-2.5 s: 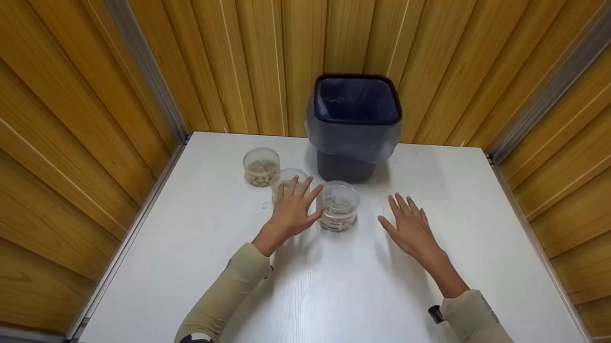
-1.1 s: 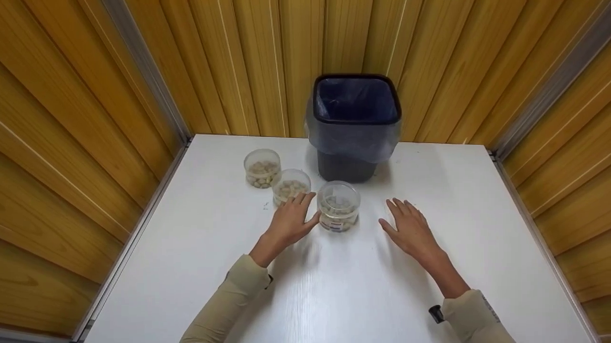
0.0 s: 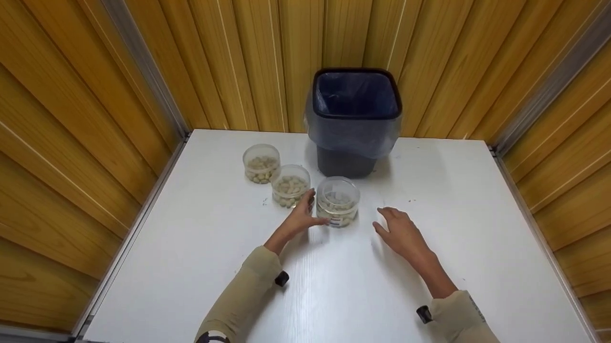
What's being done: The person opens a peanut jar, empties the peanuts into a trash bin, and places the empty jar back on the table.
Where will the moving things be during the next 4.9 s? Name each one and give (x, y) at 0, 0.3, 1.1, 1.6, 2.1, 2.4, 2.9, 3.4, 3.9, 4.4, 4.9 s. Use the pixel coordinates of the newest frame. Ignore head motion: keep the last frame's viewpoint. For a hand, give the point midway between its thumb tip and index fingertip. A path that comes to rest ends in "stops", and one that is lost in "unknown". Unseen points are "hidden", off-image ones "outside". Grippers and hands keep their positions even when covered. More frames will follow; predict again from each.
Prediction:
clear plastic peanut jar: (337, 205) (337, 205) (338, 205) (338, 205) (338, 205) (336, 205) (330, 201) (319, 196) (310, 197) (304, 196) (301, 193)
clear round plastic jar lid: (338, 192) (338, 192) (338, 193) (338, 193) (339, 194) (337, 193) (332, 189) (320, 186) (311, 184) (305, 180) (302, 179)
left hand: (326, 207) (329, 205) (334, 206) (335, 206) (335, 208) (333, 207) (328, 203) (318, 199) (307, 198) (303, 196) (302, 193)
right hand: (383, 219) (382, 220) (374, 219) (372, 219) (367, 214) (365, 212) (366, 209) (367, 208) (364, 207) stops

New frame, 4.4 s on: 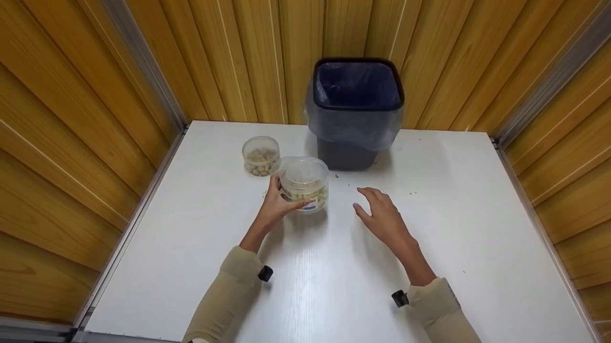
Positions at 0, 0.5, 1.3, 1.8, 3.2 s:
clear plastic peanut jar: (305, 189) (301, 186) (297, 172) (304, 166) (306, 164)
clear round plastic jar lid: (305, 172) (302, 172) (300, 164) (309, 159) (316, 158)
left hand: (303, 188) (302, 186) (299, 175) (306, 169) (315, 167)
right hand: (361, 200) (362, 201) (362, 196) (358, 192) (312, 155)

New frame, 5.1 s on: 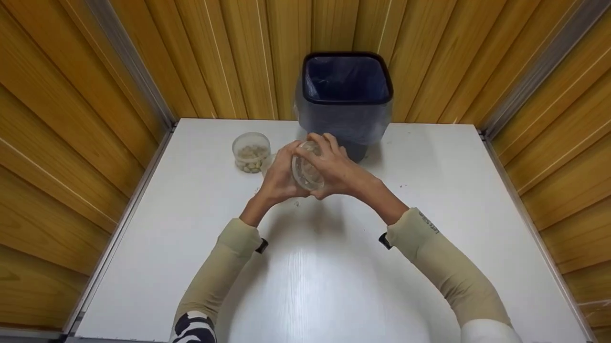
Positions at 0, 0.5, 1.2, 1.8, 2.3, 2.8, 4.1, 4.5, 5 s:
clear round plastic jar lid: (311, 166) (316, 160) (314, 157) (313, 156) (315, 159) (320, 159) (378, 175) (392, 177) (398, 179)
right hand: (307, 176) (309, 168) (313, 151) (316, 147) (312, 155) (315, 167) (378, 176) (393, 176) (403, 176)

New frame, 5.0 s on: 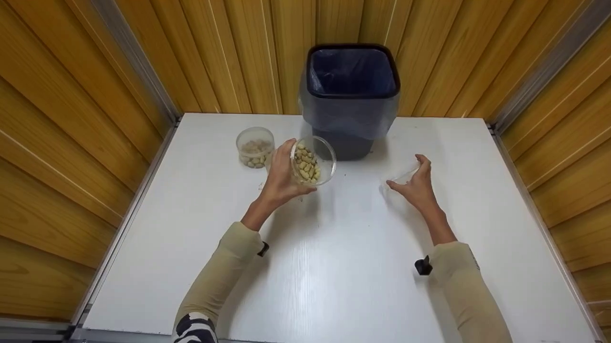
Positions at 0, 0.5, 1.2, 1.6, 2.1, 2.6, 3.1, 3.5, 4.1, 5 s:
clear plastic peanut jar: (310, 162) (311, 163) (310, 166) (312, 166) (314, 165) (313, 167) (313, 166) (310, 166) (307, 163) (298, 156)
left hand: (311, 169) (312, 170) (311, 172) (313, 172) (315, 172) (313, 173) (313, 172) (311, 172) (307, 169) (298, 162)
right hand: (409, 172) (415, 181) (412, 185) (411, 155) (414, 102) (401, 93) stops

